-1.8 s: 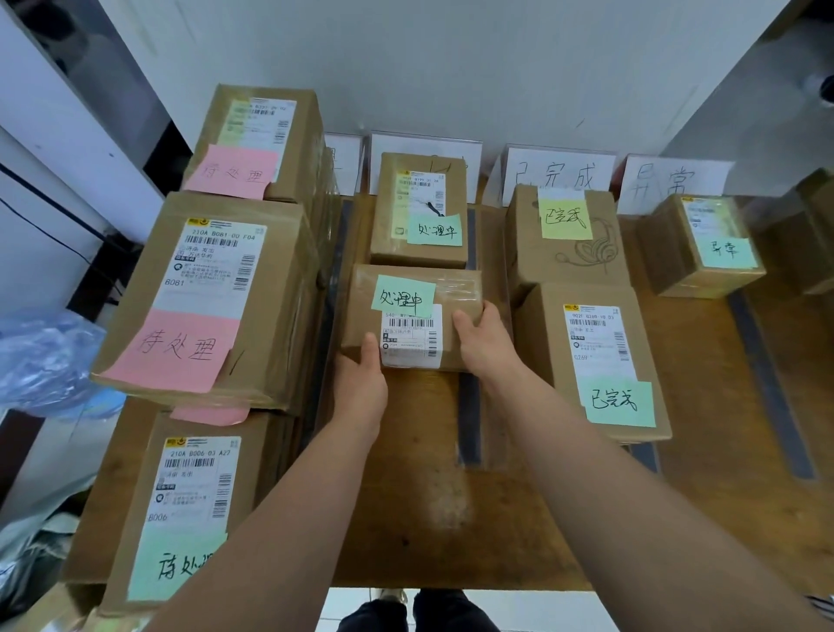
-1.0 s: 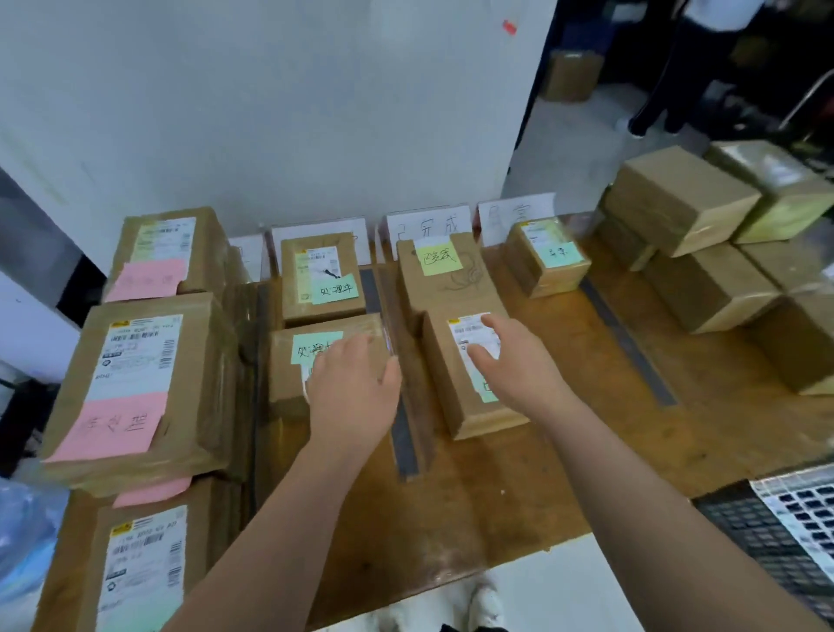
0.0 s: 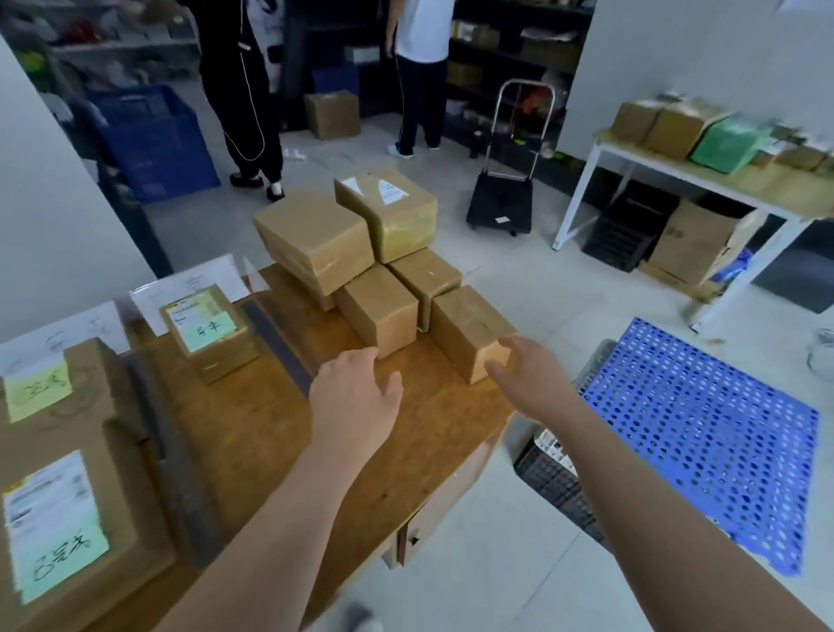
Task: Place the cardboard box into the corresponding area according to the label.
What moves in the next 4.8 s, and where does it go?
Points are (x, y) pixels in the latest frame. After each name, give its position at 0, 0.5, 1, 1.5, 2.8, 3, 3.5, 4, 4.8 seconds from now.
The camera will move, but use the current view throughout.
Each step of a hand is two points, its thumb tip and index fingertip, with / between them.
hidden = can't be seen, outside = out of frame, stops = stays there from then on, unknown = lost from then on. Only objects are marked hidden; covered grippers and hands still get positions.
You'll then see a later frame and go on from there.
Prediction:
small narrow cardboard box with green 处理中 note: (472, 331) (472, 331) (464, 332) (466, 348) (396, 308) (332, 323) (108, 386) outside outside
left hand: (400, 367)/(376, 343) (455, 331)/(436, 319) (488, 315)/(443, 312) (462, 330)/(463, 341) (398, 316)/(367, 317) (321, 340)/(292, 333) (75, 443)/(56, 429) outside outside
right hand: (486, 358)/(497, 335) (511, 321)/(517, 315) (513, 324)/(499, 322) (510, 325)/(497, 328) (428, 291)/(421, 276) (363, 310)/(355, 292) (145, 386)/(144, 362) outside outside

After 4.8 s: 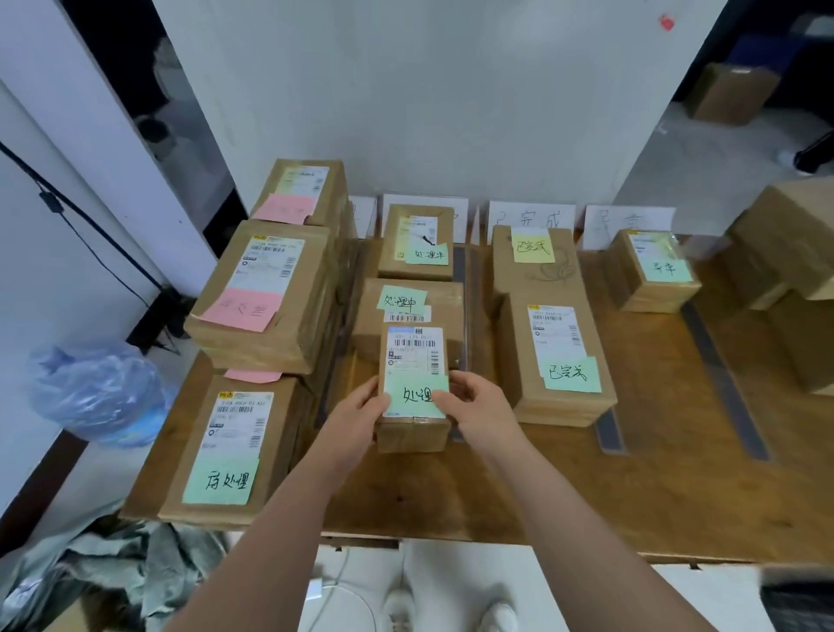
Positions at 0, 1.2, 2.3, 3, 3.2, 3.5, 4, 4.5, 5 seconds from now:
left hand: (387, 396)/(385, 379) (428, 348)/(422, 319) outside outside outside outside outside outside outside
right hand: (433, 392)/(443, 372) (518, 356)/(527, 331) outside outside outside outside outside outside outside

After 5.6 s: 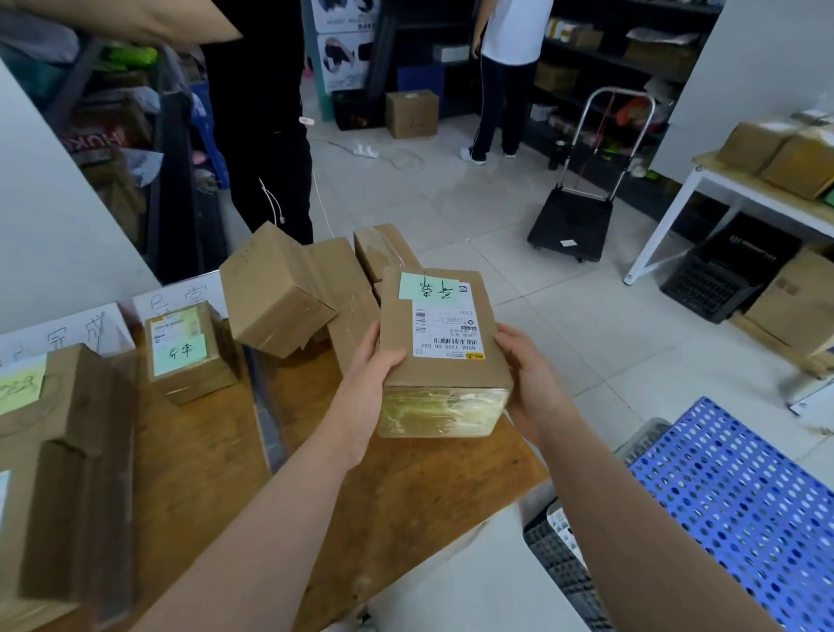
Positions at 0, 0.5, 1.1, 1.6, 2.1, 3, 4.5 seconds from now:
yellow-taped cardboard box with green 异常 note: (443, 349) (415, 393) (325, 371) (216, 428) (168, 449) (194, 438) (179, 414)
left hand: (401, 348)/(404, 317) (359, 399)/(368, 356) (285, 413)/(231, 413) (116, 437)/(140, 441) (114, 472)/(115, 464) (149, 469)/(157, 454) (219, 308)/(209, 303)
right hand: (492, 338)/(480, 331) (465, 339)/(457, 352) (375, 385)/(377, 381) (267, 396)/(271, 401) (201, 436)/(230, 446) (220, 449)/(232, 442) (302, 287)/(320, 280)

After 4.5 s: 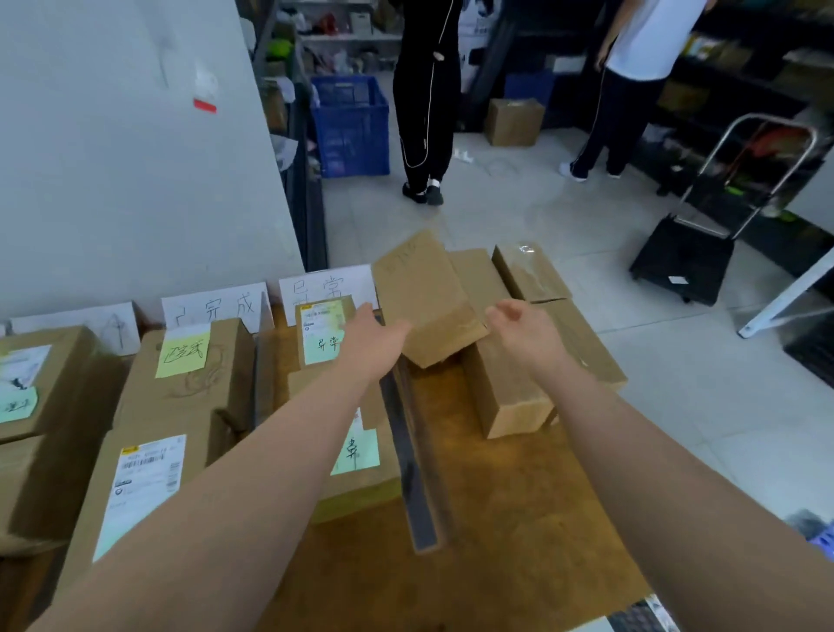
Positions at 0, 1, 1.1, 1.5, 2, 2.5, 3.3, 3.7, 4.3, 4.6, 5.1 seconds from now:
large cardboard box with green 已完成 note: (427, 297) (447, 252) (460, 250) (483, 244) (488, 256) (394, 267) (199, 428) (158, 614) outside outside (180, 630)
left hand: (408, 316)/(389, 306) (505, 234)/(422, 244) (505, 228)/(444, 250) (465, 252)/(484, 259) (503, 252)/(479, 260) (378, 276)/(357, 276) outside/(36, 524) outside outside outside outside
right hand: (489, 306)/(497, 299) (496, 250)/(499, 254) (514, 238)/(506, 244) (551, 244)/(528, 255) (545, 255)/(537, 250) (445, 257)/(450, 256) (170, 474)/(220, 440) outside outside outside outside

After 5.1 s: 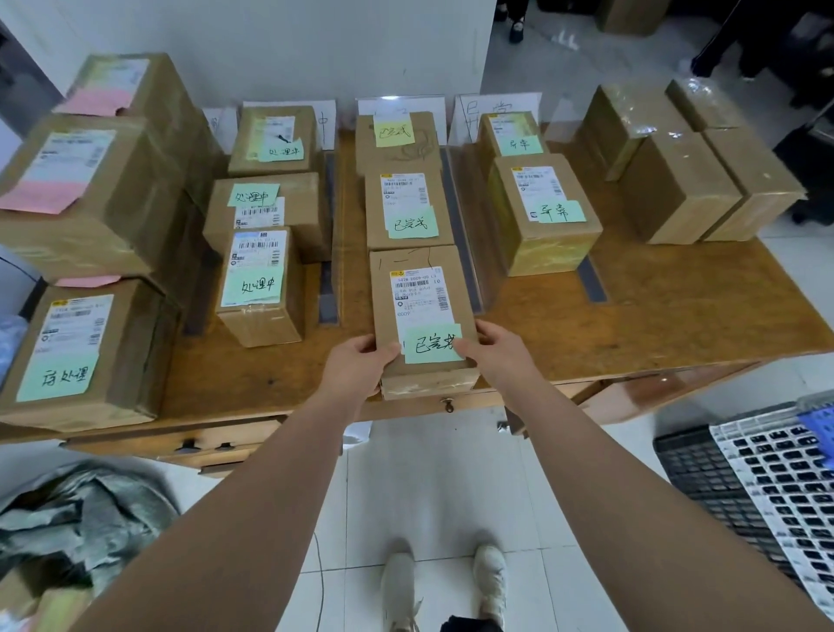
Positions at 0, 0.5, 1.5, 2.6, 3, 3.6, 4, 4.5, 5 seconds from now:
large cardboard box with green 已完成 note: (422, 319) (410, 300) stops
narrow cardboard box with green 已完成 note: (679, 186) (679, 186) (679, 186) (682, 169) (692, 164) (726, 128) (725, 128) (730, 95) (654, 102)
left hand: (397, 342)/(391, 336) (415, 298)/(404, 280) (766, 174)/(736, 147) (750, 194)/(700, 162) (739, 152)/(699, 124) (707, 120)/(694, 110) (791, 89)/(700, 124) (761, 77)/(697, 88) (670, 78)/(634, 95)
right hand: (459, 343)/(463, 321) (499, 306)/(513, 281) outside (785, 181)/(762, 179) (790, 177)/(768, 185) (802, 127)/(786, 127) (790, 120)/(780, 117) (798, 83)/(798, 75) (723, 85)/(721, 73)

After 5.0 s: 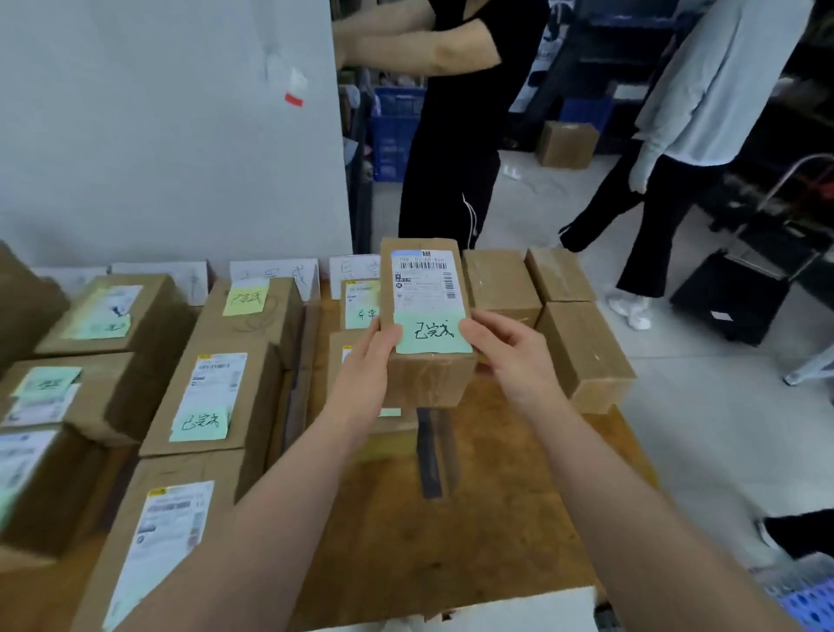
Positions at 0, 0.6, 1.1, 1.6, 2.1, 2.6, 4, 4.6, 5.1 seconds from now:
narrow cardboard box with green 已完成 note: (426, 319) (311, 399) (219, 369) (231, 272) (250, 285) (256, 292) (241, 293) stops
plain cardboard box with clear tape: (585, 354) (585, 354) (585, 354) (585, 354) (585, 354) (585, 354) (585, 354) (585, 354) (555, 359)
left hand: (399, 321)/(399, 316) (244, 431)/(250, 417) (113, 389)/(131, 365) (154, 274)/(160, 257) (186, 278)/(194, 267) (185, 284)/(188, 275) (544, 388)/(529, 361) (586, 363)/(564, 345) (610, 363)/(542, 340)
right hand: (462, 324)/(463, 309) (320, 418)/(331, 393) (185, 379)/(197, 373) (209, 265)/(203, 261) (230, 274)/(223, 271) (233, 282)/(246, 281) (630, 417)/(631, 402) (648, 383)/(640, 375) (631, 374)/(608, 364)

